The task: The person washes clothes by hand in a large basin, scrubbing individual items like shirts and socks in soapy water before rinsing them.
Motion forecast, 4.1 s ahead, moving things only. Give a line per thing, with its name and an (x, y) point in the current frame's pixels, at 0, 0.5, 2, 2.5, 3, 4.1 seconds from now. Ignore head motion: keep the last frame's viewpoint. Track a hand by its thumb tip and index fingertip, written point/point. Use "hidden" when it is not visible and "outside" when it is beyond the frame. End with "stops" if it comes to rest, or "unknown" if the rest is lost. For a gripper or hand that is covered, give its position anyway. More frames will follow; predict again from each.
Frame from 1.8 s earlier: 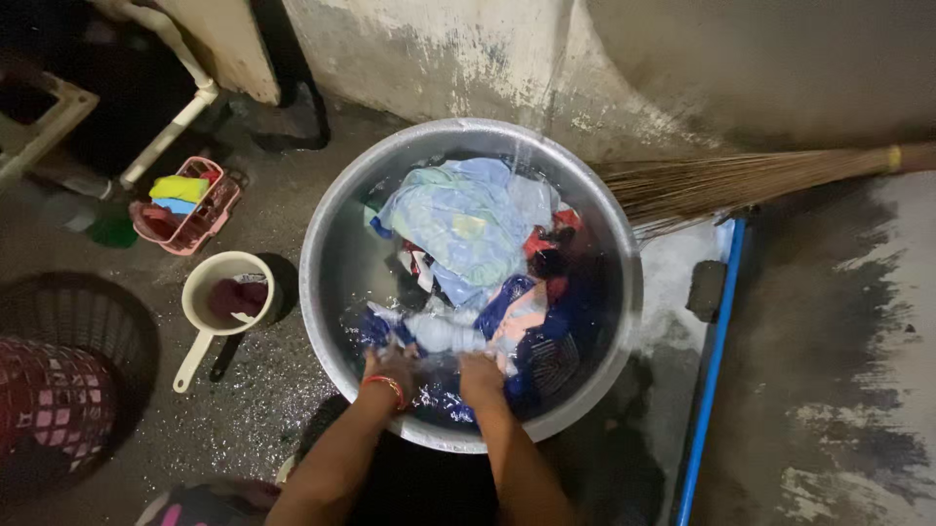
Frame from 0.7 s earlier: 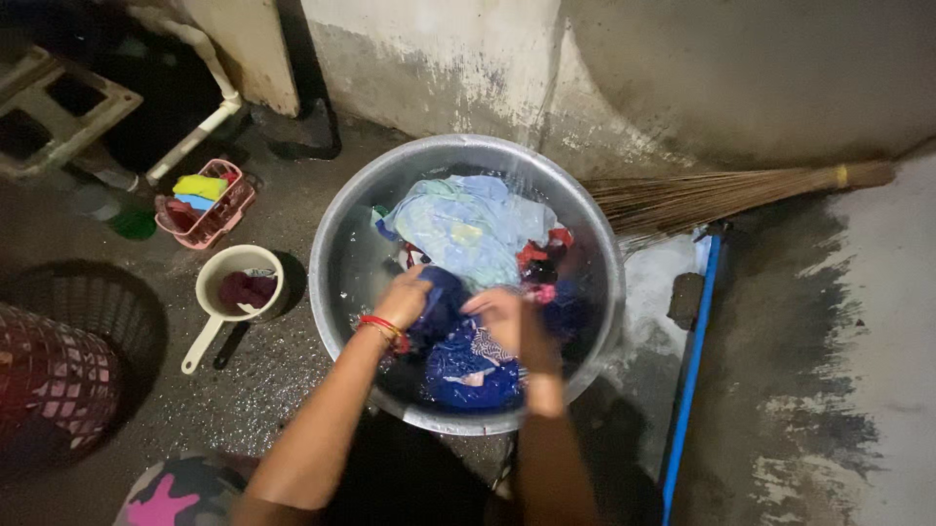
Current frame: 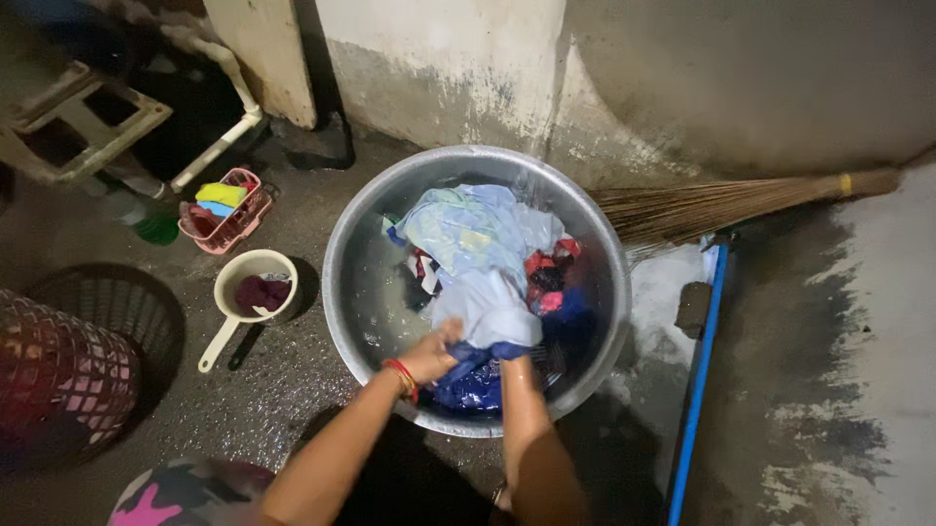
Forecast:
navy patterned garment: (483, 321) (437, 317) (432, 352) (448, 306) (414, 248) (445, 319)
left hand: (470, 350)/(462, 334) (397, 284)/(409, 273) (459, 402)/(458, 380) (446, 283)/(438, 274) (315, 202)/(328, 201) (452, 370)/(421, 284)
right hand: (483, 288)/(479, 281) (455, 320)/(461, 310) (474, 371)/(478, 366) (451, 331)/(490, 267) (476, 297)/(494, 269) (455, 336)/(460, 301)

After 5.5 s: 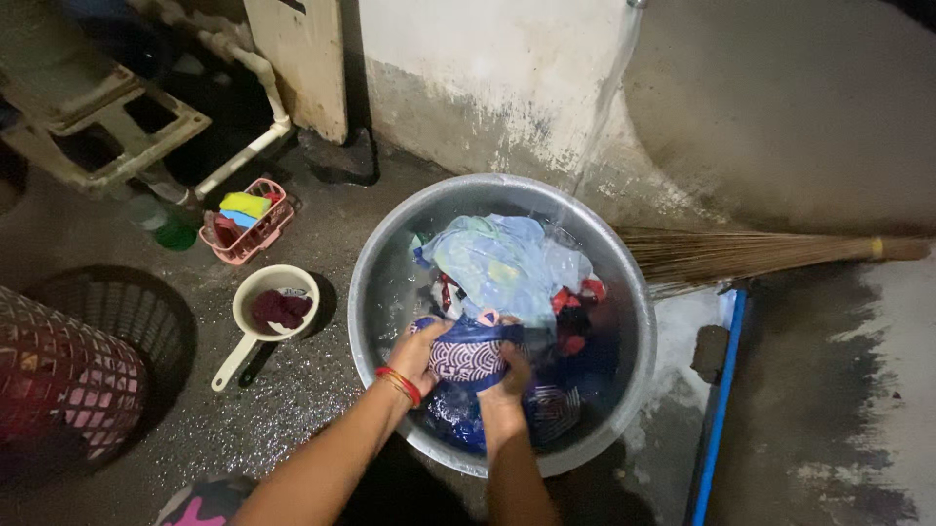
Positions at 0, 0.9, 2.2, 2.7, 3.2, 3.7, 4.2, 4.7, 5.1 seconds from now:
navy patterned garment: (468, 354) (454, 379) outside hidden hidden hidden hidden hidden hidden
red and grey striped shirt: (551, 406) (551, 406) (551, 406) (561, 405) (519, 368) (542, 338) (477, 349) (464, 350) (520, 350)
left hand: (450, 322)/(453, 318) (476, 437)/(486, 429) (146, 318)/(111, 303) (463, 373)/(457, 344) (500, 401)/(496, 347) (445, 308)/(440, 312) (454, 378)/(461, 358) (460, 398)/(461, 397) (470, 370)/(456, 334)
right hand: (507, 347)/(499, 322) (447, 383)/(448, 377) (164, 346)/(144, 305) (543, 388)/(571, 372) (514, 326)/(510, 328) (691, 274)/(684, 265) (536, 380)/(533, 366) (507, 391)/(510, 394) (569, 302)/(558, 313)

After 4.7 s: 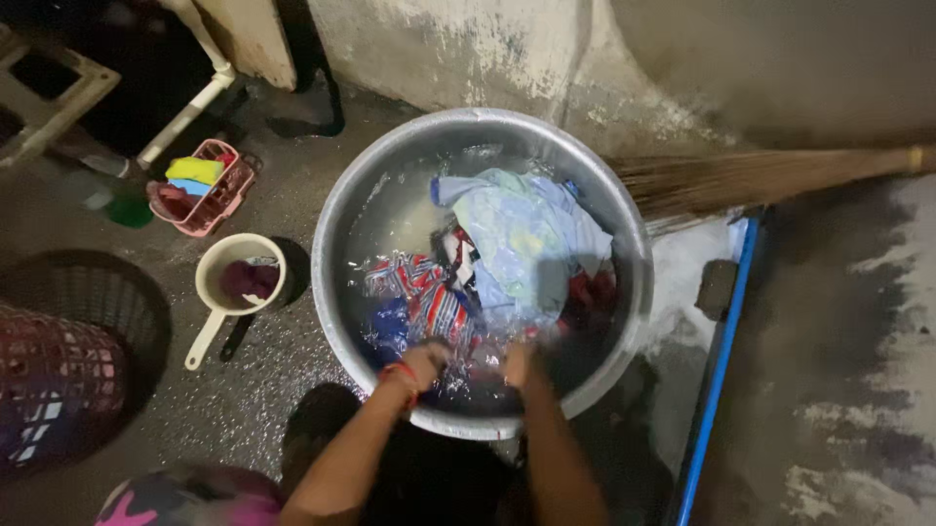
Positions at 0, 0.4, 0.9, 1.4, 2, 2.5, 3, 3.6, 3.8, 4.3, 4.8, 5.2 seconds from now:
red and grey striped shirt: (436, 310) (481, 310) (465, 300) (479, 317) (489, 280) (476, 275) (482, 255) (483, 249) (477, 250) (475, 269) (442, 295) (435, 275)
left hand: (441, 357)/(443, 354) (444, 331)/(428, 293) (424, 335)/(429, 314) (437, 340)/(430, 332) (422, 298)/(405, 280) (330, 215)/(328, 223) (480, 263)/(482, 259) (519, 347)/(520, 321) (493, 335)/(491, 324) (389, 238)/(400, 246) (441, 267)/(449, 270) (443, 288)/(432, 262)
right hand: (491, 347)/(495, 348) (548, 252)/(537, 264) (516, 294)/(516, 295) (547, 303)/(543, 304) (494, 290)/(498, 279) (574, 304)/(591, 294) (548, 310)/(547, 309) (568, 291)/(569, 293) (520, 323)/(528, 320) (570, 300)/(564, 293) (460, 304)/(461, 290) (479, 279)/(459, 260)

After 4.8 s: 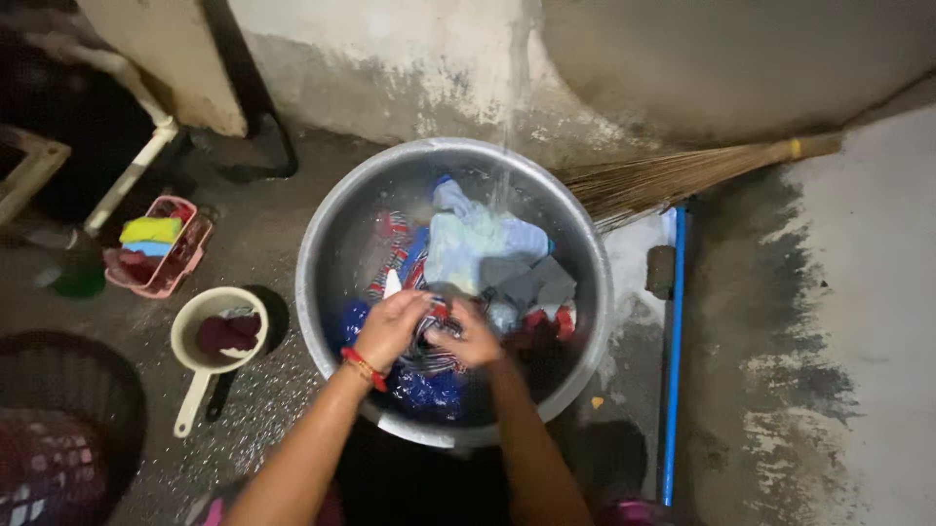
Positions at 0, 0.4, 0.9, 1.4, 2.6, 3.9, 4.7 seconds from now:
red and grey striped shirt: (429, 321) (428, 301) (441, 317) (426, 322) (458, 334) (449, 324) (428, 341)
left hand: (424, 297)/(431, 299) (428, 316)/(414, 294) (386, 294)/(398, 289) (392, 318)/(378, 293) (465, 409)/(474, 367) (383, 343)/(377, 332) (396, 359)/(384, 318)
right hand: (445, 330)/(444, 317) (459, 302)/(439, 289) (516, 298)/(523, 292) (450, 292)/(449, 295) (443, 306)/(431, 302) (567, 240)/(543, 248) (498, 293)/(484, 303)

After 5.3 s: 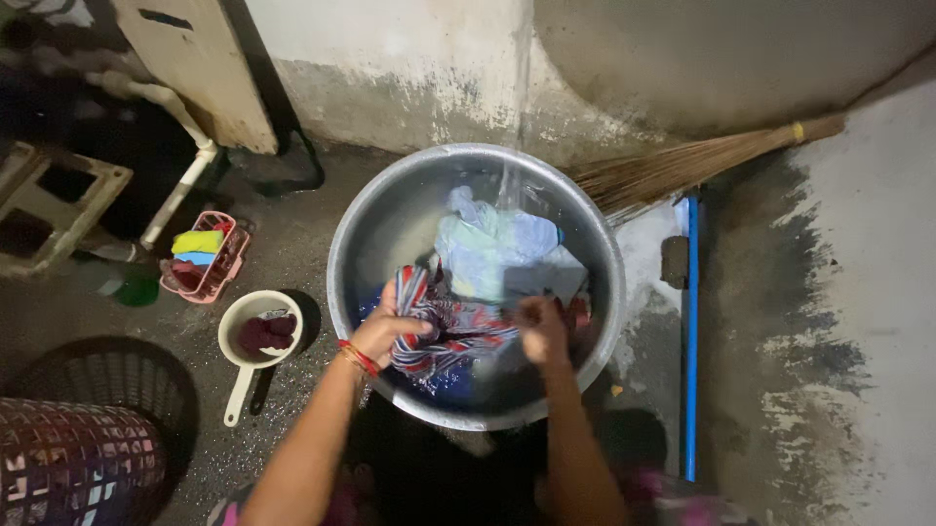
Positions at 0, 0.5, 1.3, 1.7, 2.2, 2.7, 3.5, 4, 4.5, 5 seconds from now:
red and grey striped shirt: (443, 326) (453, 345) (456, 315) (467, 329) (457, 333) (465, 311) (458, 313) (466, 325) (474, 325) (459, 329)
left hand: (427, 328)/(418, 273) (461, 379)/(467, 298) (394, 298)/(388, 284) (446, 400)/(453, 383) (445, 388)/(452, 381) (486, 272)/(482, 282) (412, 296)/(451, 310) (429, 305)/(456, 303) (415, 309)/(450, 317) (442, 334)/(432, 328)
right hand: (516, 314)/(520, 307) (427, 357)/(425, 352) (597, 276)/(610, 272) (489, 371)/(481, 341) (486, 404)/(484, 355) (445, 330)/(468, 287) (486, 323)/(479, 274) (516, 294)/(474, 286) (522, 300)/(490, 280) (498, 295)/(473, 300)

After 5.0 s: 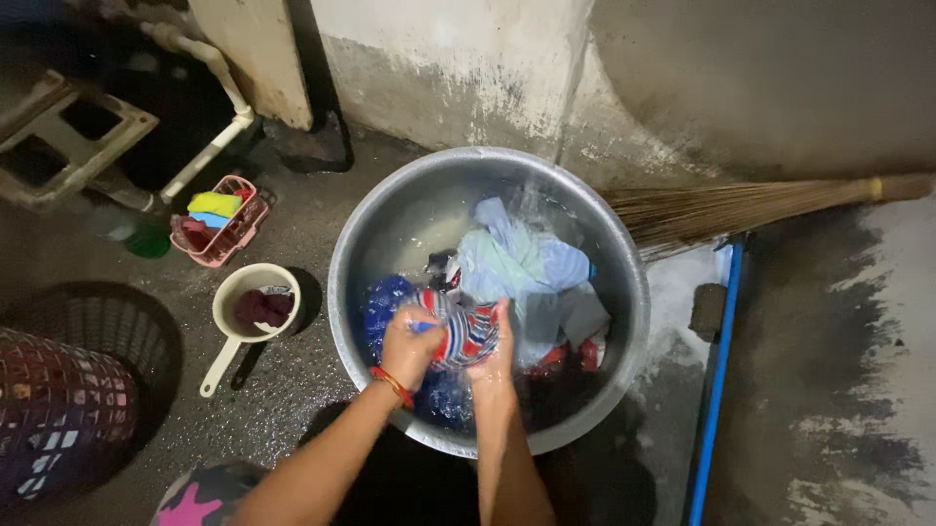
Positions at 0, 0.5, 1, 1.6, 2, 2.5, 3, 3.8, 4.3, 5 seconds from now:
red and grey striped shirt: (461, 330) (458, 360) (432, 371) (273, 312) outside hidden hidden hidden hidden hidden
royal blue shirt with yellow print: (386, 311) (386, 311) (386, 311) (386, 311) (386, 311) (411, 321) (420, 321) (490, 325) (501, 346) (535, 364)
left hand: (443, 332)/(433, 325) (462, 405)/(475, 395) (460, 421)/(463, 414) (213, 304)/(199, 299) outside (375, 360)/(364, 321) (419, 361)/(410, 322) (367, 268)/(380, 262) (455, 381)/(464, 350) (516, 355)/(497, 328)
right hand: (506, 303)/(480, 304) (437, 324)/(440, 327) (428, 371)/(422, 351) (313, 273)/(307, 270) outside (423, 338)/(426, 322) (457, 307)/(459, 297) (635, 257)/(630, 266) (521, 363)/(525, 348) (511, 336)/(515, 322)

